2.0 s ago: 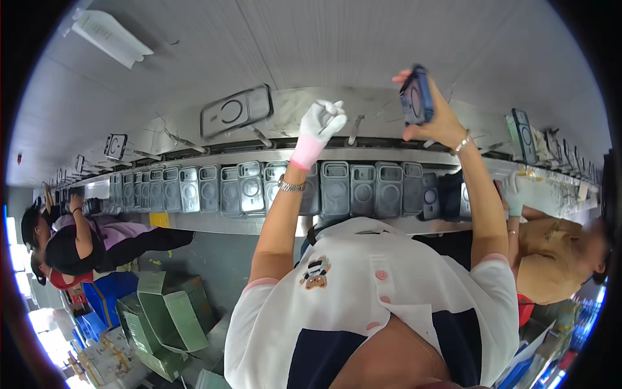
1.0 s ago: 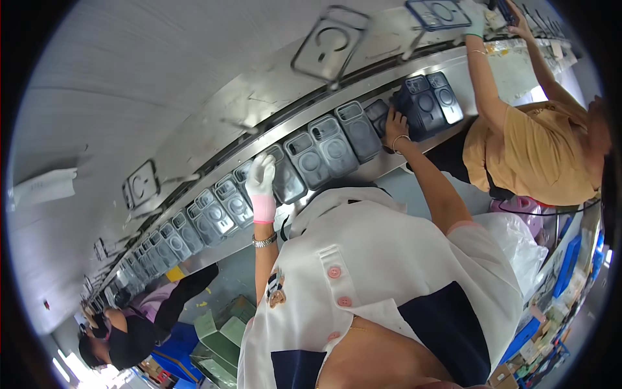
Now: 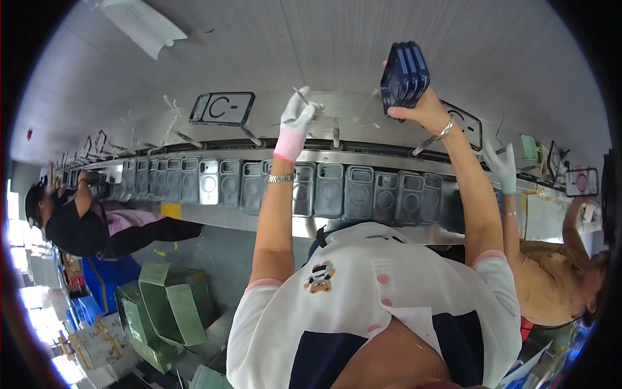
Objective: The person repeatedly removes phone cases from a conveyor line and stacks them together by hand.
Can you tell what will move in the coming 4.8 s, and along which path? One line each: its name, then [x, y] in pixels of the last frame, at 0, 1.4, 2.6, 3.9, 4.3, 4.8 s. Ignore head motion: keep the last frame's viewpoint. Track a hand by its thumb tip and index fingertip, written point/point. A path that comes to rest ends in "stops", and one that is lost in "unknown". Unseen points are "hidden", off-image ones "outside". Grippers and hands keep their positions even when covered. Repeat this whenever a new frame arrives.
stack of blue-rimmed phone cases: [404, 78] [344, 59] [439, 82] [432, 116] [432, 116] hidden
stack of blue-rimmed phone cases: hidden hidden hidden [491, 198] [469, 200] [484, 179]
left hand: [310, 106]/[306, 89] [248, 113]/[243, 103] [214, 142]/[197, 151] [333, 166]/[332, 149] [279, 141]/[222, 134] [399, 165]/[375, 146]
right hand: [392, 112]/[401, 56] [330, 95]/[328, 44] [440, 127]/[422, 58] [436, 161]/[461, 131] [465, 204]/[489, 192] [460, 208]/[472, 164]

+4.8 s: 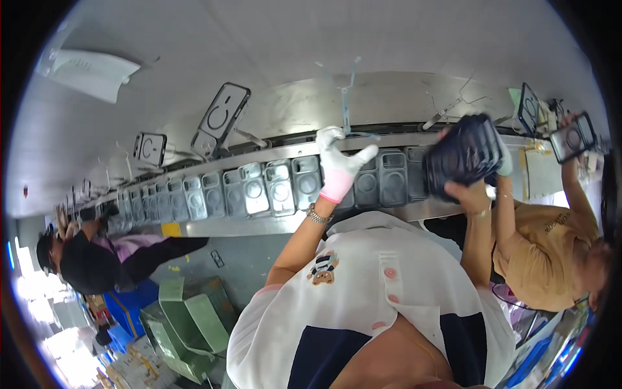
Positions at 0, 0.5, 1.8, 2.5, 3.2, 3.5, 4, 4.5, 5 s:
stack of blue-rimmed phone cases: [464, 156] [518, 112] [312, 54] [381, 96] [182, 105] [182, 106] [234, 120] [342, 92] [342, 92]
left hand: [373, 149]/[342, 134] [429, 106]/[423, 84] [229, 124]/[218, 119] [392, 113]/[379, 95] [162, 166]/[151, 179] [164, 139]/[164, 128] [235, 126]/[232, 119] [268, 167]/[268, 153] [232, 188]/[231, 177]
right hand: [443, 189]/[452, 136] [501, 135]/[512, 88] [313, 93]/[298, 43] [403, 117]/[377, 72] [180, 145]/[176, 93] [180, 140]/[169, 98] [242, 147]/[220, 102] [379, 149]/[407, 125] [457, 182]/[474, 177]

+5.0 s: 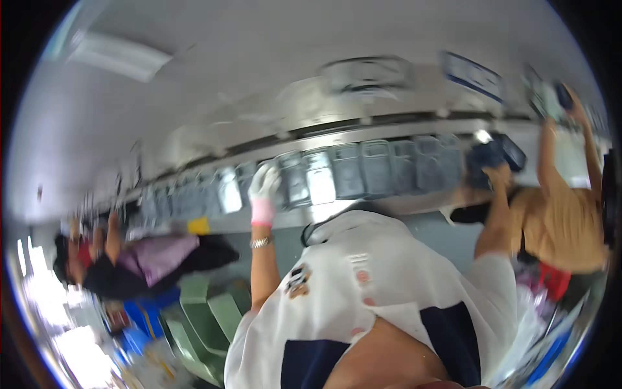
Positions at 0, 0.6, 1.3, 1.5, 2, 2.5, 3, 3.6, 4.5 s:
stack of blue-rimmed phone cases: [485, 162] [369, 96] [406, 75] [423, 80] [463, 51] [240, 81] [330, 70] [399, 62] [201, 83]
left hand: [270, 176]/[268, 165] [301, 142]/[260, 128] [396, 97]/[388, 81] [429, 94]/[422, 79] [305, 162]/[305, 148] [235, 144]/[218, 133] [271, 113]/[266, 108] [359, 136]/[357, 116] [176, 154]/[171, 149]
right hand: [485, 170]/[501, 164] [355, 151]/[350, 77] [425, 101]/[414, 53] [442, 99]/[428, 59] [462, 70]/[452, 37] [243, 116]/[237, 72] [319, 113]/[313, 59] [405, 90]/[400, 41] [197, 116]/[190, 79]

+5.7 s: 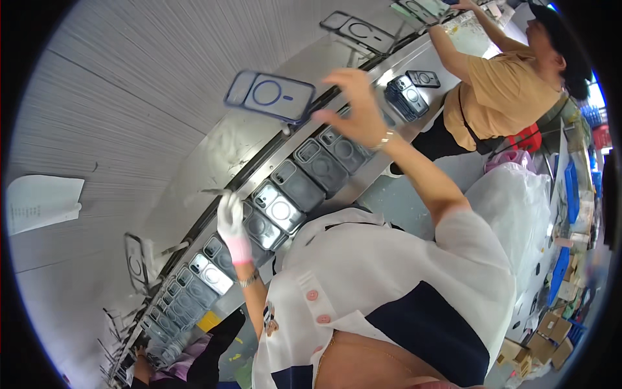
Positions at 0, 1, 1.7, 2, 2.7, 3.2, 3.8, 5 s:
stack of blue-rimmed phone cases: [405, 98] [379, 126] [322, 51] [315, 62] [236, 68] [157, 174] [230, 137] [237, 119]
left hand: [237, 205]/[227, 194] [208, 218]/[174, 247] [261, 115]/[252, 111] [319, 75]/[309, 67] [205, 242]/[186, 251] [161, 224]/[150, 217] [246, 140]/[227, 132] [252, 132]/[235, 126]
right hand: [317, 116]/[326, 78] [387, 165]/[373, 126] [326, 95]/[301, 45] [344, 71]/[306, 40] [262, 93]/[227, 59] [182, 195]/[152, 165] [263, 145]/[217, 117] [271, 139]/[223, 101]

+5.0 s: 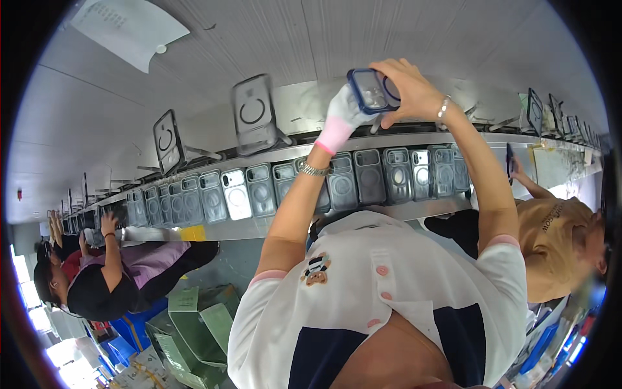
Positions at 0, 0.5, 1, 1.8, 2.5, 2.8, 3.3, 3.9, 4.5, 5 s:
stack of blue-rimmed phone cases: [377, 89] [475, 95] hidden hidden hidden hidden hidden hidden hidden hidden
stack of gray phone cases: hidden hidden [393, 170] [351, 66] [412, 98] [452, 55] [252, 72] [310, 87] [371, 97] [365, 60]
left hand: [376, 109]/[364, 92] [391, 164]/[380, 135] [384, 174]/[379, 160] [261, 109]/[259, 98] [418, 113]/[413, 100] [391, 145]/[393, 138] [199, 153]/[158, 173] [237, 123]/[236, 116] [372, 112]/[364, 98] [210, 164]/[170, 178]
right hand: [389, 125]/[372, 67] [433, 148]/[449, 118] [385, 190]/[405, 160] [336, 104]/[331, 46] [432, 116]/[416, 75] [458, 83]/[457, 47] [240, 110]/[232, 69] [290, 125]/[282, 76] [385, 122]/[367, 74] [353, 97]/[338, 44]

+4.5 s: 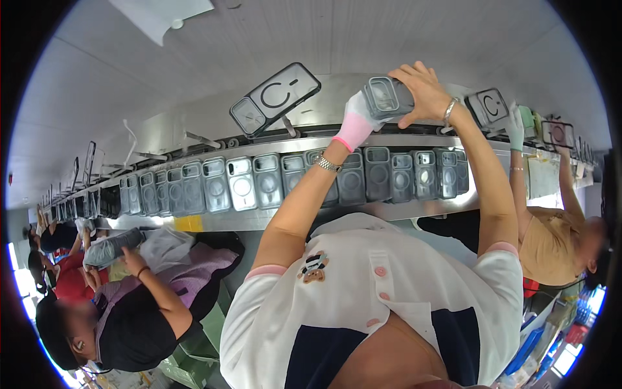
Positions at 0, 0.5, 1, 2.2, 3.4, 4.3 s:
stack of gray phone cases: [391, 97] [397, 62] [313, 83] [485, 110] hidden hidden
stack of gray phone cases: hidden hidden hidden [427, 169] [345, 63] [473, 90]
left hand: [391, 112]/[384, 97] [217, 151]/[172, 163] [259, 88]/[247, 82] [378, 169]/[372, 144] [252, 101]/[252, 92] [366, 141]/[328, 109]
right hand: [404, 123]/[391, 74] [394, 95]/[374, 42] [297, 119]/[292, 64] [396, 175]/[417, 151] [329, 98]/[325, 55] [464, 121]/[467, 81]

